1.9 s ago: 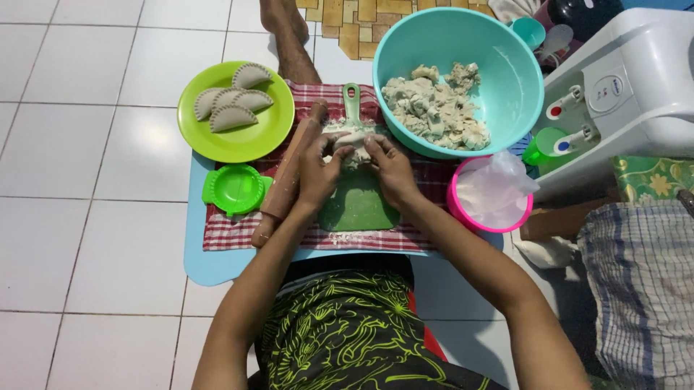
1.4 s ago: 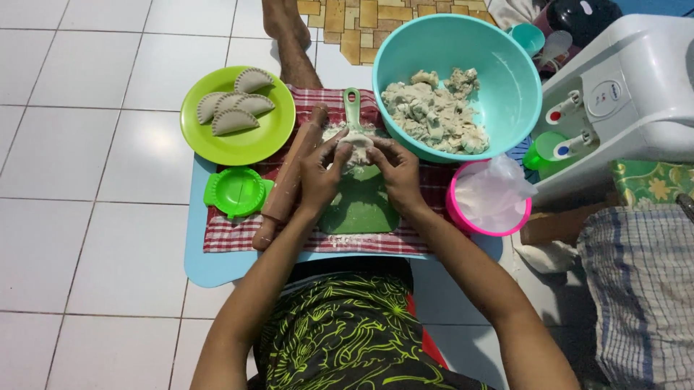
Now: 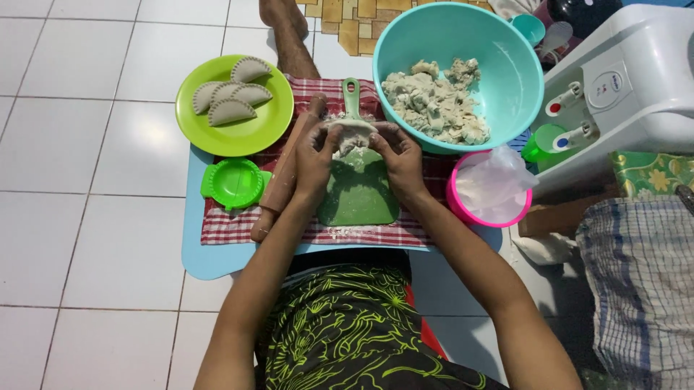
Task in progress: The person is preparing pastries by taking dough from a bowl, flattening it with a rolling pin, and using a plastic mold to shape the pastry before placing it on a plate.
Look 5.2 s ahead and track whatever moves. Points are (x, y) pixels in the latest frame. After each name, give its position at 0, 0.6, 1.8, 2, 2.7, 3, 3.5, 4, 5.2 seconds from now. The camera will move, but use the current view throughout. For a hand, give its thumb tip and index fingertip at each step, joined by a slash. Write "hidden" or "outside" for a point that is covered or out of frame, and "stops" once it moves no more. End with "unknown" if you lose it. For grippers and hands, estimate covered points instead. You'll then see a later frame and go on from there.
lump of pale dough: (351, 133) (340, 139) (340, 138) (335, 136) (342, 137) (349, 139) (353, 142) (358, 142) (365, 145)
left hand: (339, 125)/(343, 133) (352, 136)/(340, 115) (347, 139)/(344, 119) (338, 132)/(343, 132) (345, 135)/(344, 124) (348, 142)/(343, 108) (359, 163)/(321, 103) (364, 151)/(360, 125) (382, 170)/(346, 114)
right hand: (369, 136)/(372, 124) (366, 132)/(353, 133) (345, 147)/(343, 139) (344, 149)/(342, 137) (355, 134)/(354, 146) (363, 133)/(351, 133) (357, 140)/(353, 140) (363, 133)/(361, 137) (361, 131)/(358, 142)

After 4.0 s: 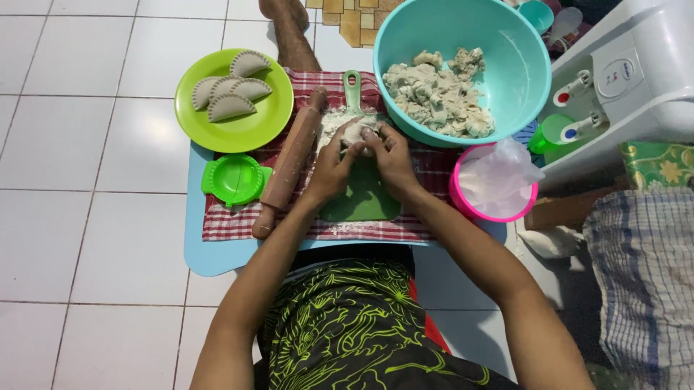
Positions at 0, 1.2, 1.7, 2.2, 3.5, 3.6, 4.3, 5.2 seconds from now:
lump of pale dough: (357, 134) (364, 137) (362, 142) (354, 147) (357, 141) (357, 142) (353, 137) (372, 151)
left hand: (363, 143)/(359, 117) (382, 163)/(344, 105) (365, 148)/(364, 113) (353, 140)/(357, 114) (364, 146)/(357, 108) (364, 146)/(353, 107) (374, 158)/(338, 102) (380, 164)/(378, 123)
right hand: (362, 125)/(360, 129) (359, 123)/(357, 134) (377, 128)/(361, 131) (348, 140)/(337, 140) (361, 133)/(353, 121) (352, 139)/(348, 122) (400, 111)/(357, 100) (382, 121)/(364, 121)

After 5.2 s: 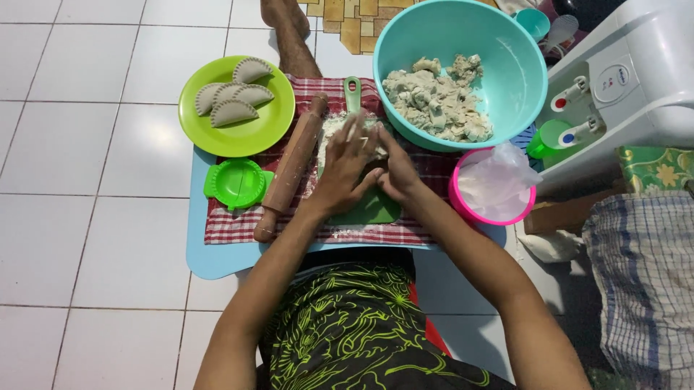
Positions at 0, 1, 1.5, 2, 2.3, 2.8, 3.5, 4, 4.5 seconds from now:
lump of pale dough: (374, 155) (348, 150) (337, 156) (357, 160) (380, 156) (376, 171) (352, 152) (335, 164) (384, 155)
left hand: (382, 168)/(380, 128) (368, 149)/(360, 123) (347, 143)/(352, 150) (351, 153)/(370, 151) (383, 168)/(385, 142) (378, 170)/(369, 129) (374, 150)/(371, 129) (345, 149)/(344, 174) (381, 163)/(392, 147)
right hand: (384, 126)/(367, 126) (396, 119)/(354, 140) (389, 125)/(363, 146) (379, 128)/(357, 131) (391, 120)/(360, 128) (364, 138)/(362, 160) (404, 120)/(361, 122) (388, 123)/(351, 139) (398, 118)/(360, 124)

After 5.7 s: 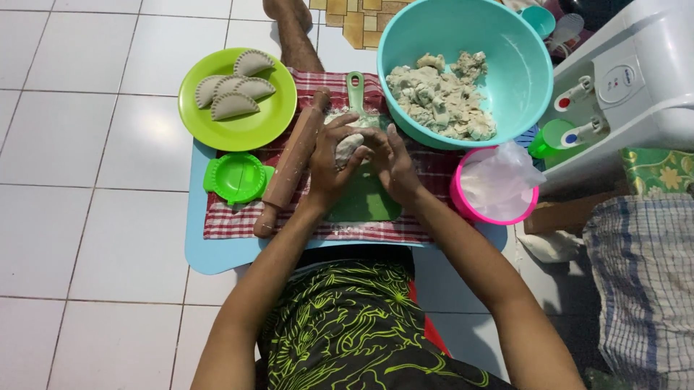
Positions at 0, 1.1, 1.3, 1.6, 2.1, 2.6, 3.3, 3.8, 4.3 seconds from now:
lump of pale dough: (348, 149) (364, 142) (370, 152) (375, 164) (363, 146) (335, 143) (333, 146) (360, 141) (362, 147)
left hand: (369, 147)/(359, 131) (361, 144)/(372, 128) (381, 165)/(375, 126) (370, 153)/(371, 141) (384, 157)/(371, 126) (332, 133)/(345, 127) (336, 134)/(344, 126) (365, 147)/(346, 105) (378, 158)/(363, 117)
right hand: (395, 126)/(351, 130) (388, 122)/(361, 118) (384, 122)/(359, 128) (369, 128)/(370, 161) (392, 119)/(368, 133) (367, 138)/(357, 140) (369, 132)/(358, 138) (364, 136)/(352, 145) (365, 138)/(364, 154)

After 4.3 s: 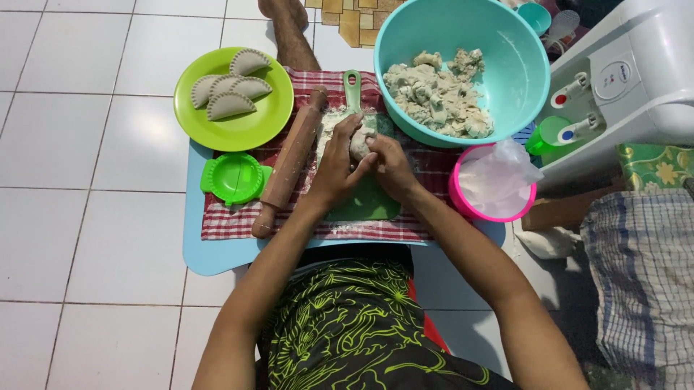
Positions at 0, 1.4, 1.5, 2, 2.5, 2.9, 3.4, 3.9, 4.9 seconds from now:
lump of pale dough: (362, 144) (377, 128) (362, 134) (344, 162) (365, 135) (376, 150) (366, 125) (375, 131) (343, 130)
left hand: (378, 155)/(363, 114) (342, 145)/(342, 100) (377, 154)/(359, 109) (360, 153)/(358, 149) (356, 143)/(362, 130) (398, 172)/(373, 120) (371, 115)/(376, 92) (382, 121)/(389, 102) (345, 103)/(361, 134)
right hand: (365, 135)/(364, 151) (400, 130)/(368, 113) (388, 135)/(358, 126) (389, 126)/(365, 165) (384, 124)/(355, 128) (387, 112)/(364, 126) (374, 116)/(366, 141) (386, 108)/(368, 141) (389, 107)/(368, 104)

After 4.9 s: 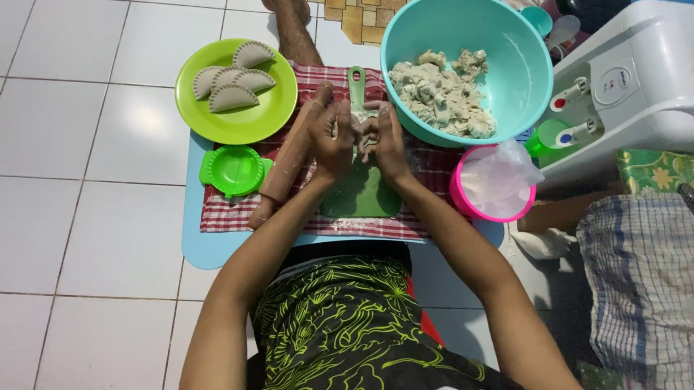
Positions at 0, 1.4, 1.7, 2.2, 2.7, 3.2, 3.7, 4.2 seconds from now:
lump of pale dough: (340, 128) (365, 147) (366, 138) (341, 136) (369, 121) (374, 150) (364, 118) (342, 128)
left hand: (343, 101)/(358, 133) (364, 121)/(359, 93) (369, 125)/(373, 97) (316, 100)/(348, 131) (377, 119)/(375, 99) (376, 133)/(379, 106) (379, 124)/(376, 97) (321, 98)/(350, 115)
right hand: (387, 106)/(365, 103) (359, 121)/(356, 127) (379, 110)/(367, 110) (392, 110)/(356, 127) (389, 106)/(364, 109) (376, 111)/(377, 149) (388, 110)/(367, 96) (389, 108)/(364, 110)

